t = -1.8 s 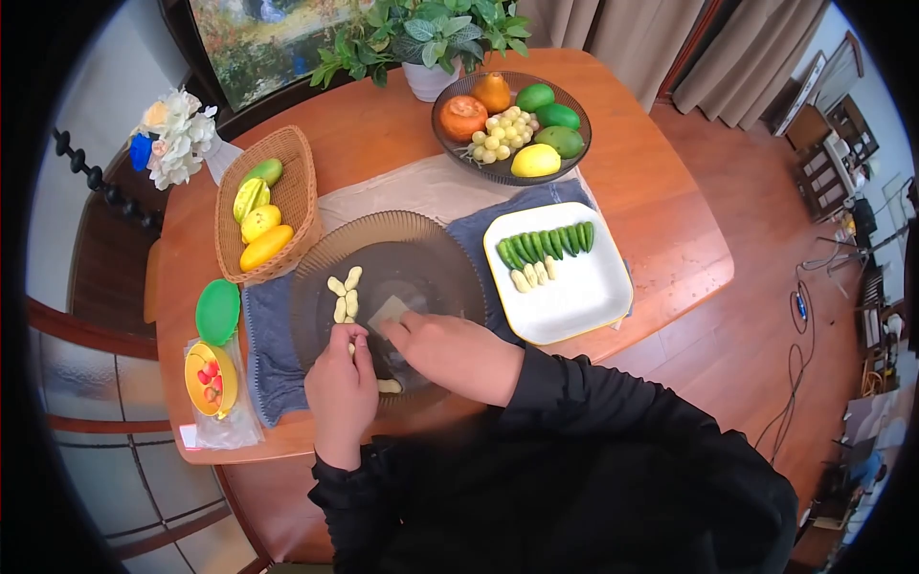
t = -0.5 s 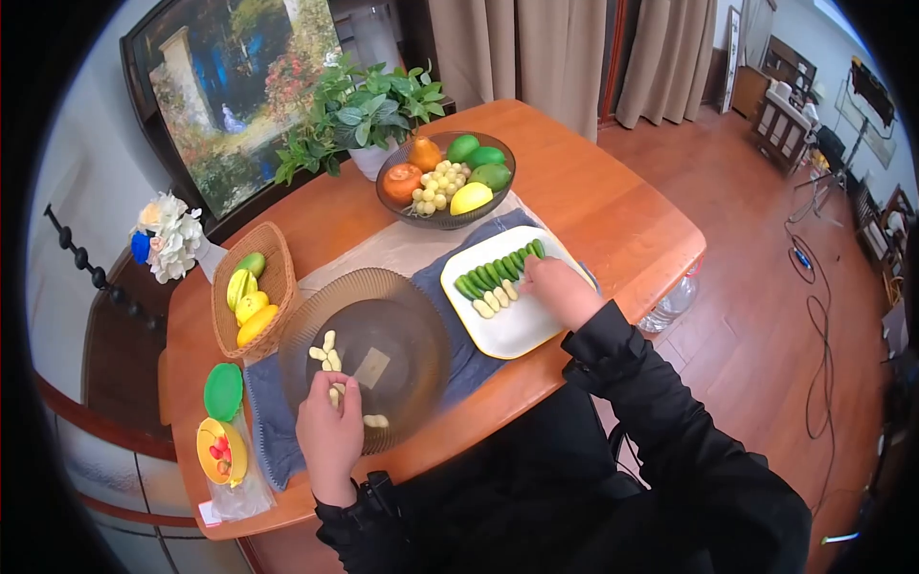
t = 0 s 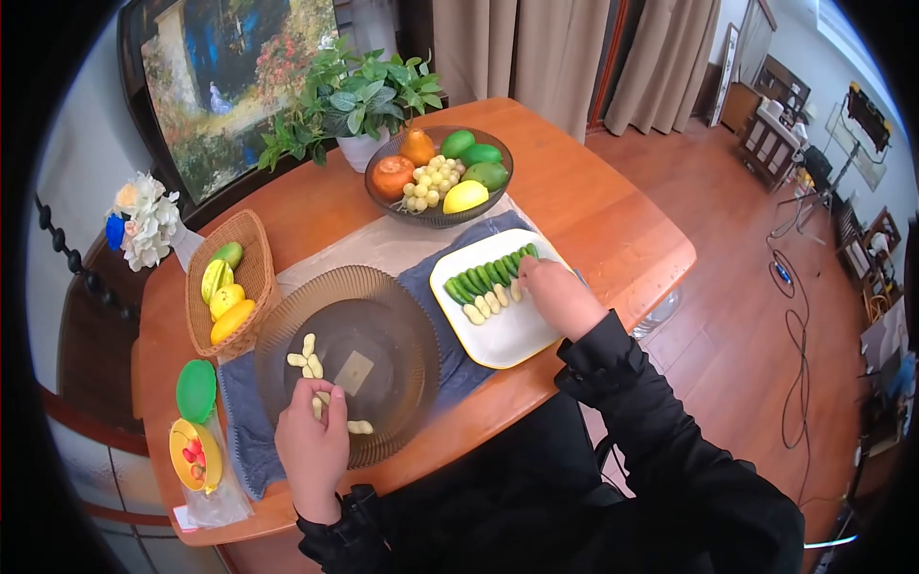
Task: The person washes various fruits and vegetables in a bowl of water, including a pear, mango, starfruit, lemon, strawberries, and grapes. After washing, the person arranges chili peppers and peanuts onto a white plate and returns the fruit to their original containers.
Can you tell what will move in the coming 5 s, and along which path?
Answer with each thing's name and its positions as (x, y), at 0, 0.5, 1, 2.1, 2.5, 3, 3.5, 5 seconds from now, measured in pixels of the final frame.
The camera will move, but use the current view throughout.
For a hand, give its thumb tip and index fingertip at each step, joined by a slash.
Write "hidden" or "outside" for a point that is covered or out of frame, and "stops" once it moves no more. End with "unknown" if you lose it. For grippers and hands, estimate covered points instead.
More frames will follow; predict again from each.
right hand: (518, 283)/(527, 279) (502, 290)/(501, 281) (503, 293)/(502, 287) (512, 293)/(530, 292) (515, 289)/(532, 290) (517, 283)/(534, 283) (540, 285)/(523, 270) (531, 294)/(531, 283)

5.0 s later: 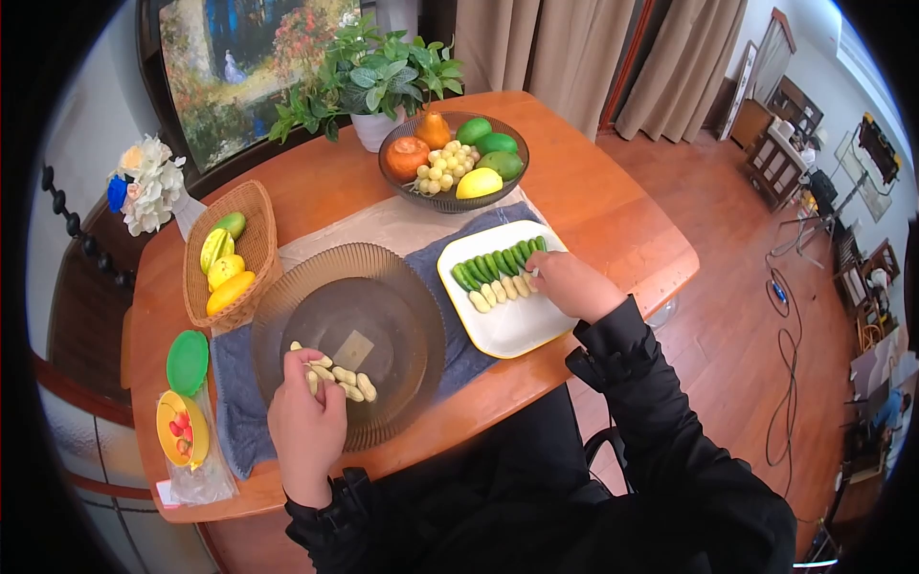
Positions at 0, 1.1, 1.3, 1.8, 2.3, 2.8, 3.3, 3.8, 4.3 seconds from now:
peanut in shell: hidden (397, 327) (516, 281) (554, 278) (540, 278) stops
left hand: (329, 377)/(320, 365) (348, 382)/(329, 353) (344, 383)/(325, 353) (347, 387)/(329, 356) (346, 386)/(328, 355) (338, 389)/(327, 356) (340, 387)/(332, 359) (346, 390)/(341, 368) (345, 386)/(339, 370)
right hand: (535, 282)/(535, 272) (409, 340)/(401, 322) (521, 289)/(516, 274) (558, 280)/(562, 272) (541, 281)/(558, 284) (544, 277)/(554, 286) (441, 304)/(443, 292) (385, 380)/(377, 370) (437, 283)/(433, 277)

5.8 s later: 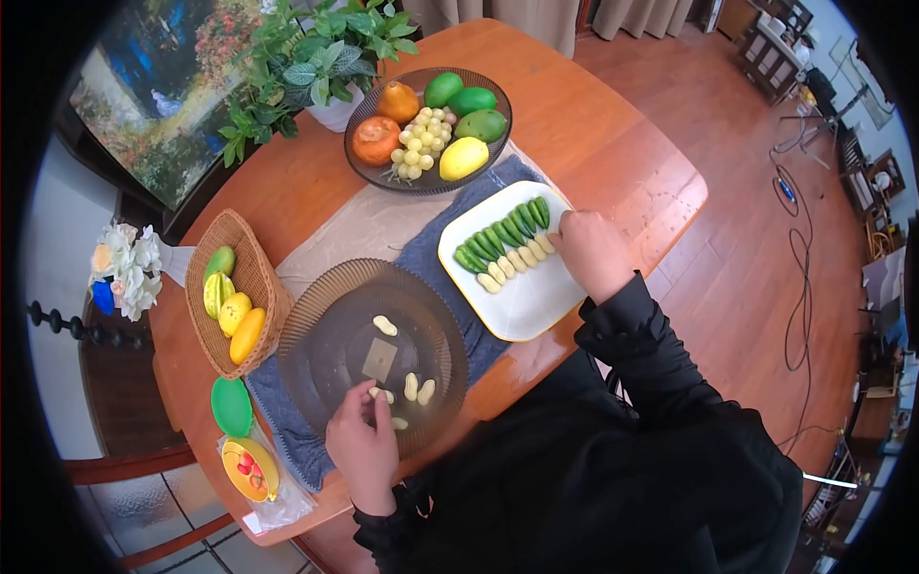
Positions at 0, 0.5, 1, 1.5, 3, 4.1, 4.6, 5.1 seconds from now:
peanut in shell: (427, 392) (427, 392) (427, 392) hidden hidden (504, 303) (510, 302) (487, 289)
right hand: (560, 237)/(570, 240) (563, 231)/(570, 235) (523, 242)/(532, 236) (424, 411)/(417, 400) (403, 372)/(410, 355) (497, 305)/(512, 293) (509, 300)/(517, 291) (490, 291)/(499, 283)

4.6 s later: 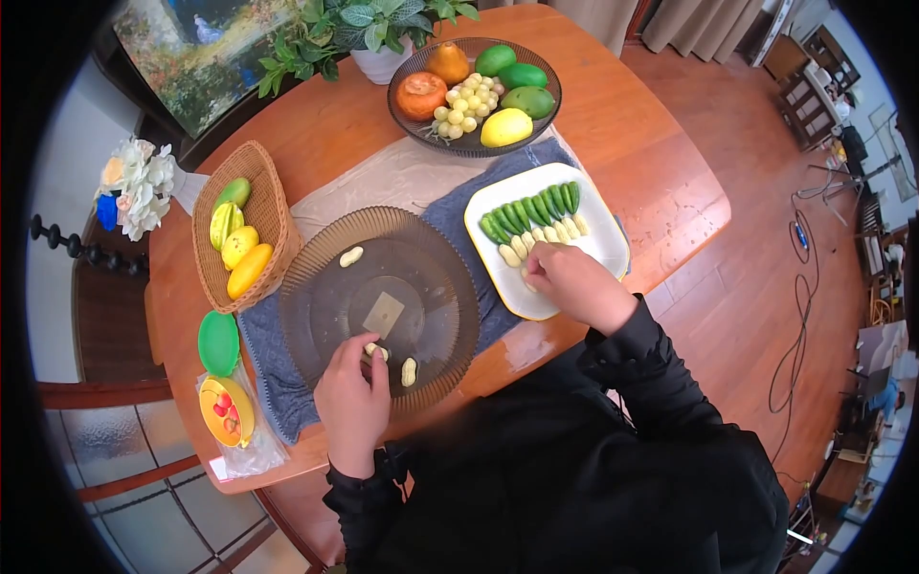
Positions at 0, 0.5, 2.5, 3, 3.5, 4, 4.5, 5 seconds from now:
peanut in shell: (527, 280) (508, 262) stops
peanut in shell: (376, 352) (377, 352) (375, 350) (375, 349) (333, 350) (356, 350) (362, 349) (383, 356)
left hand: (375, 353)/(374, 340) (376, 353)/(374, 340) (375, 355)/(373, 340) (374, 353)/(371, 338) (333, 350)/(326, 333) (350, 351)/(352, 337) (365, 351)/(364, 337) (391, 360)/(381, 346)
right hand: (528, 277)/(536, 270) (511, 264)/(521, 258) (585, 211)/(591, 208) (590, 203)/(594, 207) (424, 372)/(410, 365) (425, 365)/(431, 361) (425, 354)/(425, 348) (432, 351)/(434, 343)

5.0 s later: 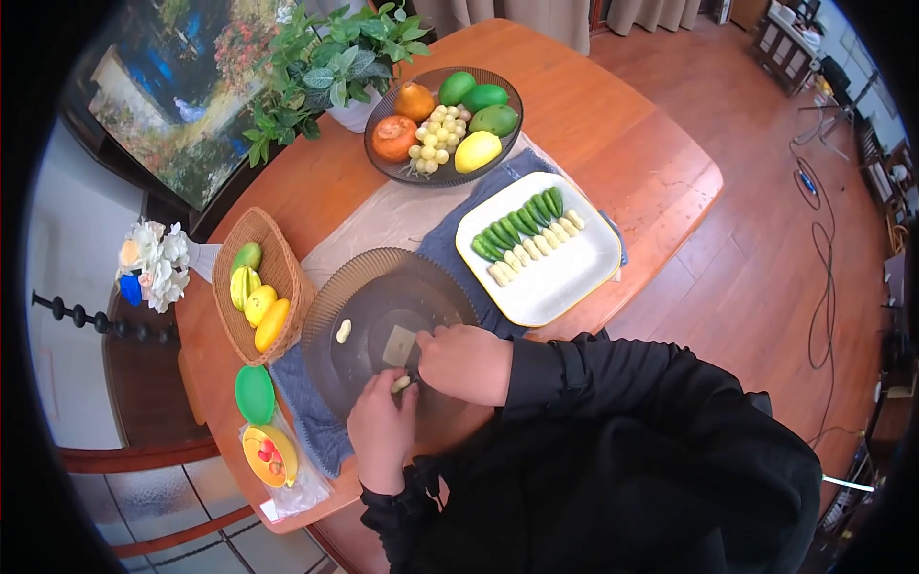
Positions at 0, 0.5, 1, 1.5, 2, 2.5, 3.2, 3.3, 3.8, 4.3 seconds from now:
peanut in shell: (401, 383) (423, 356) (454, 317) (562, 186) (563, 193) stops
peanut in shell: (382, 399) (382, 399) (382, 399) (382, 399) (382, 399) (382, 399) (381, 367) (381, 363) (380, 343) (473, 248)
left hand: (411, 387)/(400, 375) (396, 378)/(397, 381) (377, 375)/(383, 378) (386, 374)/(386, 379) (388, 375)/(387, 380) (389, 374)/(389, 381) (355, 380)/(360, 378) (345, 383)/(352, 380) (337, 390)/(340, 378) (343, 387)/(337, 367)
right hand: (446, 372)/(447, 364) (444, 368)/(439, 360) (476, 321)/(457, 312) (563, 188)/(567, 185) (557, 186)/(568, 184) (555, 185)/(566, 184) (392, 413)/(367, 380) (385, 417)/(361, 383) (395, 345)/(370, 325) (475, 248)/(479, 238)

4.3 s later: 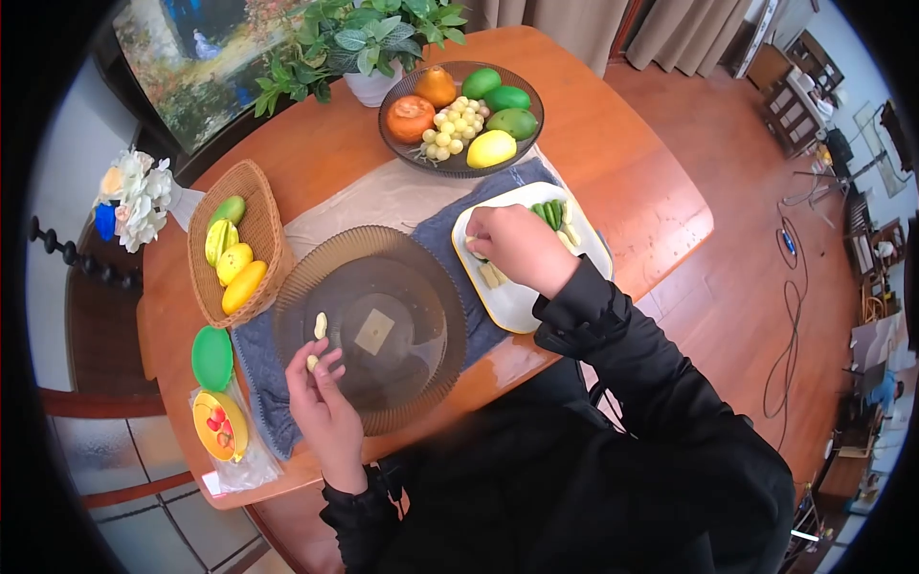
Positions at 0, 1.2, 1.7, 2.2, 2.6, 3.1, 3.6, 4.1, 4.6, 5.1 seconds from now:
peanut in shell: (313, 363) (345, 377) (416, 337) (598, 212) (584, 206) (576, 211) (572, 206) hidden hidden hidden
peanut in shell: (320, 326) (320, 326) (320, 326) (326, 359) (320, 362) (345, 366) (349, 367) (347, 367) (377, 393) (408, 409)
left hand: (315, 365)/(310, 342) (345, 371)/(342, 385) (355, 362)/(343, 330) (338, 362)/(334, 341) (328, 369)/(322, 349) (355, 368)/(347, 355) (359, 369)/(353, 355) (357, 372)/(348, 356) (385, 389)/(356, 366) (439, 419)/(384, 369)
right hand: (472, 244)/(477, 236) (362, 389)/(366, 370) (440, 342)/(431, 328) (597, 221)/(599, 205) (589, 212)/(587, 202) (578, 231)/(584, 231) (562, 235)/(577, 235) (569, 216)/(578, 221) (389, 396)/(395, 380) (433, 423)/(433, 414)

